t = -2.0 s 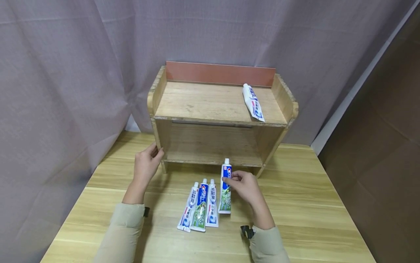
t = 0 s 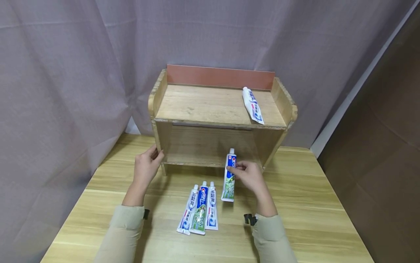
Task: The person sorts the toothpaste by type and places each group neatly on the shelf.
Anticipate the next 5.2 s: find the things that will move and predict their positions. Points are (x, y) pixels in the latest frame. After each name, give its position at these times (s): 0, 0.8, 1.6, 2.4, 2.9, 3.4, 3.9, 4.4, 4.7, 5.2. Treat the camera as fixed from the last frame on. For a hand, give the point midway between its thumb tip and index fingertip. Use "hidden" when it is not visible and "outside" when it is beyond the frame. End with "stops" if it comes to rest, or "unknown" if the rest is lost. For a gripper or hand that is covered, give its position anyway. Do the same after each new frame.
blue and green toothpaste tube: (230, 176) (235, 167) (235, 154) (235, 147) stops
right hand: (237, 168) (241, 158) (242, 148) (244, 137) (244, 138) (245, 138) (246, 139) (247, 145) (247, 150) (250, 155)

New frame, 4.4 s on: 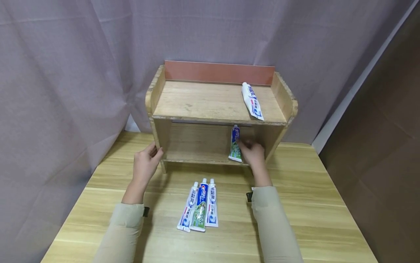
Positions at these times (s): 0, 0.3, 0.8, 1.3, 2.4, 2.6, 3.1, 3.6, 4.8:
right hand: (247, 142) (247, 147) (250, 152) (245, 164) (233, 171) (232, 172) (228, 176) (223, 182) (222, 188)

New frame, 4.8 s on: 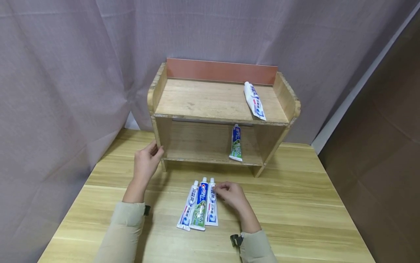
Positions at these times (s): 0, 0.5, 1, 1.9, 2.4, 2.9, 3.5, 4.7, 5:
right hand: (222, 188) (221, 191) (220, 194) (219, 197) (221, 198) (223, 198) (224, 197) (223, 193) (223, 192)

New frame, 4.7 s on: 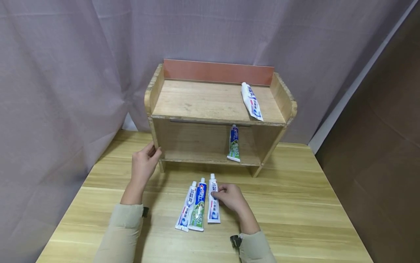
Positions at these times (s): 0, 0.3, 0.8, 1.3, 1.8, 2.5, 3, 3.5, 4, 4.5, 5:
white toothpaste tube with blue lettering: (213, 199) (214, 198) (213, 199) (213, 198) (213, 198) (213, 192) (215, 189) (216, 185) (216, 182) stops
right hand: (221, 193) (221, 192) (220, 192) (220, 192) (220, 191) (221, 186) (222, 182) (223, 178) (223, 176) stops

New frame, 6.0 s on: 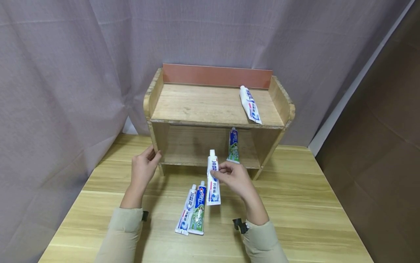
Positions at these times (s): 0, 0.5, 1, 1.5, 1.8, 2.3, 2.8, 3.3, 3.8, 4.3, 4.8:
white toothpaste tube with blue lettering: (213, 178) (212, 176) (212, 175) (212, 173) (210, 171) (210, 168) (209, 165) (209, 156) (210, 148) (211, 130) (211, 119)
right hand: (221, 172) (220, 170) (220, 169) (219, 166) (218, 165) (217, 163) (216, 158) (217, 151) (218, 142) (219, 123) (220, 112)

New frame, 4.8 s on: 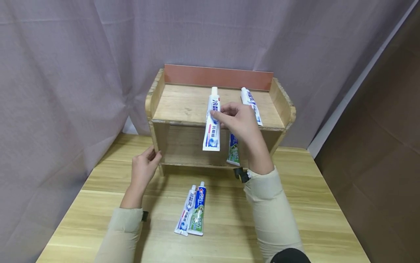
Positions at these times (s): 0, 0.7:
white toothpaste tube with blue lettering: (213, 121) (215, 106)
right hand: (221, 113) (223, 97)

